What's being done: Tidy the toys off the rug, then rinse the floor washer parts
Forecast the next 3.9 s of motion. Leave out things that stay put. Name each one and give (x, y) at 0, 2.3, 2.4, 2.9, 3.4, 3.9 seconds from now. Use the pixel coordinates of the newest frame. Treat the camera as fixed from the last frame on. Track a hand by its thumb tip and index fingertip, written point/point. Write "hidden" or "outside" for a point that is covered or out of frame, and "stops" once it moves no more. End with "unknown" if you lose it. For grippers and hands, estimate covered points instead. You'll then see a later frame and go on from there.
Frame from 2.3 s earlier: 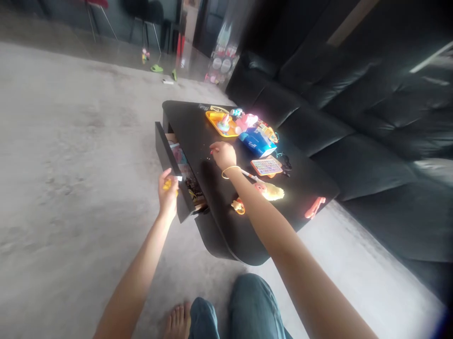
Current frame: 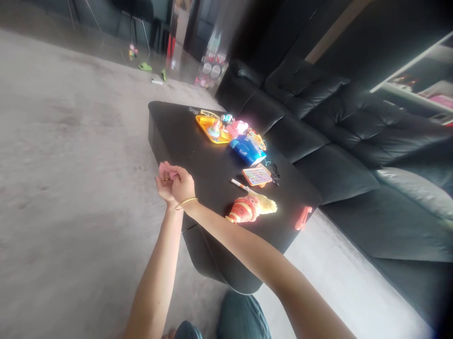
deflated pink balloon: (168, 175) (172, 180) (172, 181) (171, 180) (171, 183) (163, 198)
left hand: (153, 175)/(163, 162) (156, 177)/(160, 165) (156, 179)/(160, 166) (154, 176)/(162, 166) (156, 181)/(161, 168) (157, 184)/(158, 189)

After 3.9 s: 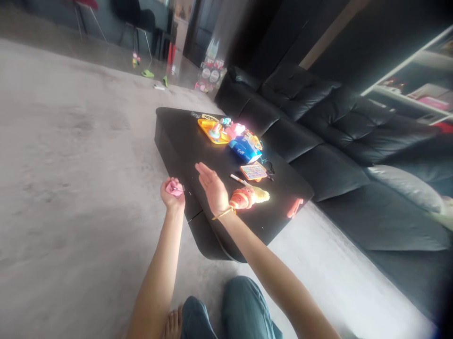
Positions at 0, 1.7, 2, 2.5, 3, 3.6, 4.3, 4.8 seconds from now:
deflated pink balloon: (175, 188) (355, 226) (360, 200) (326, 167) (321, 167) (315, 167) (312, 161) (316, 161)
small red wrapper: hidden (282, 207) (282, 207) (282, 207) hidden hidden (289, 140) (287, 148)
toy ice cream cone: hidden hidden (273, 170) (273, 170) (273, 170) (270, 171) (292, 140) (291, 159)
pale yellow clip: hidden hidden (276, 169) (276, 169) (276, 169) (267, 170) (288, 137) (289, 154)
left hand: (168, 178)/(169, 182) (341, 211)/(350, 215) (351, 193)/(365, 194) (326, 163)/(332, 166) (319, 164)/(318, 167) (310, 163)/(312, 169) (306, 155)/(310, 161) (309, 155)/(312, 161)
right hand: (212, 169)/(197, 162) (300, 226)/(296, 216) (309, 229)/(303, 222) (286, 211)/(285, 204) (283, 185)/(277, 184) (266, 173)/(266, 173) (294, 140)/(286, 143) (296, 158)/(285, 159)

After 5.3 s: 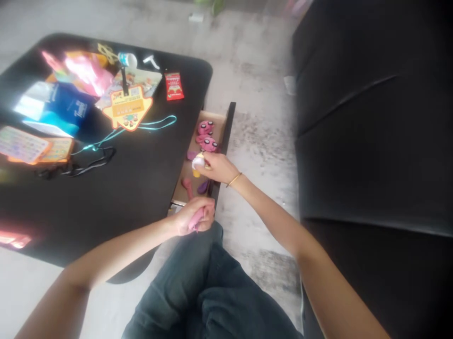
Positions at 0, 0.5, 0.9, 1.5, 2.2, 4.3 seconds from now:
deflated pink balloon: (196, 219) (206, 241) (207, 214) (204, 204) hidden hidden
small red wrapper: (215, 168) (217, 183) hidden hidden hidden hidden
toy ice cream cone: (197, 165) (189, 176) hidden hidden hidden hidden
yellow toy fries: hidden hidden (196, 211) (213, 173) (165, 146) hidden
black drawer with pink toys: (205, 160) (198, 156) (195, 148) stops
small orange toy: hidden hidden hidden (212, 155) hidden (218, 168)
left hand: (216, 202)/(201, 214) (233, 228)/(212, 237) (225, 199)/(208, 212) (217, 188)/(200, 200) (206, 215)/(204, 220) (213, 196)/(206, 203)
right hand: (193, 167)/(198, 166) (211, 175)/(203, 176) (193, 208)/(195, 208) (216, 169)/(212, 172) (167, 141)/(171, 149) (212, 170)/(210, 169)

